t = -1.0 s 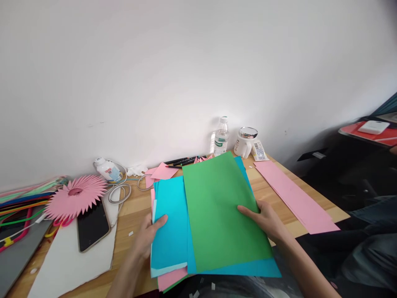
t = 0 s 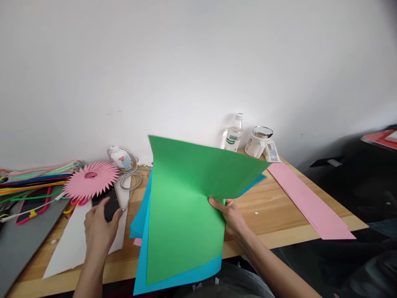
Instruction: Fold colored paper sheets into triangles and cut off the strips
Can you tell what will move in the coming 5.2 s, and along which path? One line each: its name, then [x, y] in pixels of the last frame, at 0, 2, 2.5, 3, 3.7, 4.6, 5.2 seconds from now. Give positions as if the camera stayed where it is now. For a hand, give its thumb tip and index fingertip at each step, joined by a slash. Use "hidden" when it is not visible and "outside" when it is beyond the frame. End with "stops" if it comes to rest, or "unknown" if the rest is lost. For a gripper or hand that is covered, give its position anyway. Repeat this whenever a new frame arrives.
green paper sheet: [189, 203] [238, 218] [259, 200] [277, 184] [220, 202] [217, 204] [215, 207]
blue paper sheet: [180, 277] [282, 270] [308, 259] [329, 250] [233, 239] [191, 206] [198, 175]
stack of colored paper: [140, 217] [105, 216] [115, 209] stops
left hand: [127, 207]/[113, 201] [157, 200]/[160, 189] [229, 198]/[222, 183] [208, 193]/[219, 193] [196, 202]/[188, 197] [183, 190]/[174, 185] [193, 219]/[207, 211]
right hand: [210, 201]/[210, 197] [254, 201]/[248, 194] unknown

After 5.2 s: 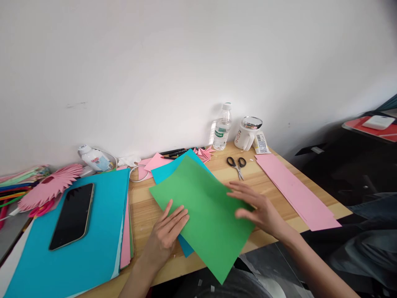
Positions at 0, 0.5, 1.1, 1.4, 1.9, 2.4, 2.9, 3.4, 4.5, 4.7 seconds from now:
green paper sheet: [202, 211] [198, 212] [208, 209] [220, 212] [212, 213] [209, 204] [221, 212] [223, 209] [226, 210] [227, 210]
left hand: [178, 227]/[192, 217] [179, 232]/[193, 222] [176, 258]/[187, 251] [178, 258]/[190, 252] [177, 260]/[191, 246] [201, 244]/[210, 236] [188, 234]/[184, 206] [189, 234]/[186, 203] [193, 231]/[198, 211] [192, 230]/[197, 210]
right hand: [232, 215]/[226, 194] [232, 262]/[213, 243] [265, 198]/[257, 196] [271, 196]/[268, 193] [253, 191]/[243, 191] [238, 207]/[233, 203] [210, 212]/[223, 214] [213, 194]/[211, 192] [217, 190]/[213, 191] [217, 189]/[215, 190]

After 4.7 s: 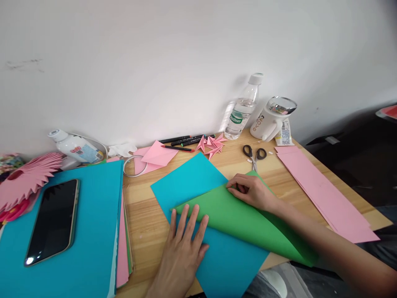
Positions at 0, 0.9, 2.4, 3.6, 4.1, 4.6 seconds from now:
green paper sheet: [245, 218] [244, 216] [240, 214] stops
left hand: [201, 238]/[208, 217] [202, 241]/[206, 216] [195, 232]/[199, 210] [195, 229]/[198, 208] stops

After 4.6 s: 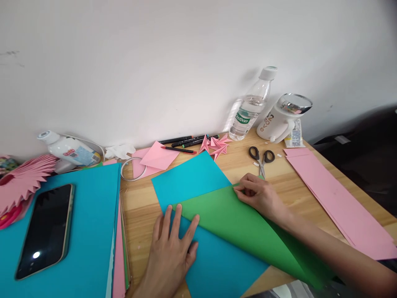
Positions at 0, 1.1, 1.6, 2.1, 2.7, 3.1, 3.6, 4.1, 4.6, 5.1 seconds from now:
green paper sheet: [249, 223] [248, 225] [236, 216] [238, 219] [234, 215] [235, 214] [236, 216] [241, 220] [241, 214] [244, 213]
left hand: [197, 238]/[199, 216] [195, 236]/[188, 212] [186, 231]/[178, 209] [190, 218]/[182, 218] [192, 210]/[193, 197] [198, 207]/[196, 205] [207, 214]/[201, 203] [228, 219]/[221, 205] [234, 227]/[224, 207] [234, 226]/[223, 209]
right hand: [238, 190]/[239, 196] [237, 206]/[239, 205] [224, 200]/[224, 195] [231, 201]/[221, 189] [232, 198]/[223, 188] [229, 201]/[222, 189] [223, 208]/[224, 193] [225, 206]/[226, 195] [247, 233]/[249, 237] [282, 264]/[284, 271]

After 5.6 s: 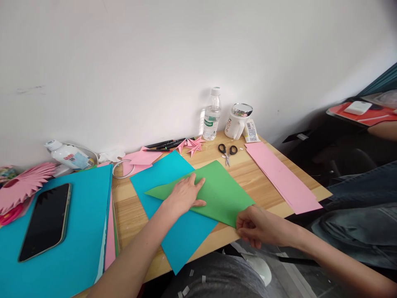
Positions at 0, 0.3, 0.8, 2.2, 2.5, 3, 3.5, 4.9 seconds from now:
green paper sheet: [211, 192] [211, 192] [213, 190] [211, 192] [210, 193] [216, 197] [272, 127] [244, 167]
blue paper sheet: [177, 215] [177, 215] [177, 215] [177, 215] [177, 215] [178, 212] [182, 204] [196, 188]
left hand: [204, 204]/[203, 180] [206, 207]/[203, 180] [204, 210]/[204, 180] [162, 199]/[168, 178] [156, 196]/[157, 171] [165, 286]/[166, 236] [183, 248]/[189, 246] [130, 268]/[148, 247]
right hand: [246, 233]/[248, 239] [231, 211]/[234, 216] [211, 212]/[206, 214] [244, 239]/[237, 239] [246, 244]/[239, 237] [261, 243]/[244, 232] [321, 196]/[301, 182] [273, 178]/[269, 174]

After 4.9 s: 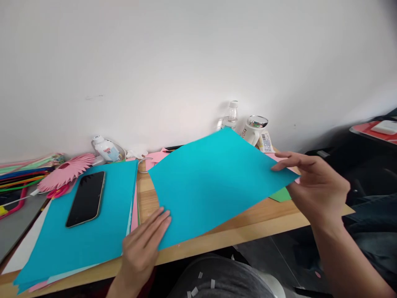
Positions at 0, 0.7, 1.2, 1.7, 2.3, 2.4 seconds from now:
blue paper sheet: [214, 182] [220, 197] [220, 191] [224, 199] [226, 202] [227, 202]
left hand: [158, 237]/[174, 222] [192, 225]/[186, 201] [184, 207]/[180, 186] [185, 203]/[185, 186] [197, 226]/[196, 203] [197, 226]/[196, 203]
right hand: [287, 175]/[283, 171] [204, 206]/[209, 211] [208, 185]/[211, 187] [211, 184]/[213, 186] [215, 182]/[219, 182] [215, 182]/[219, 181]

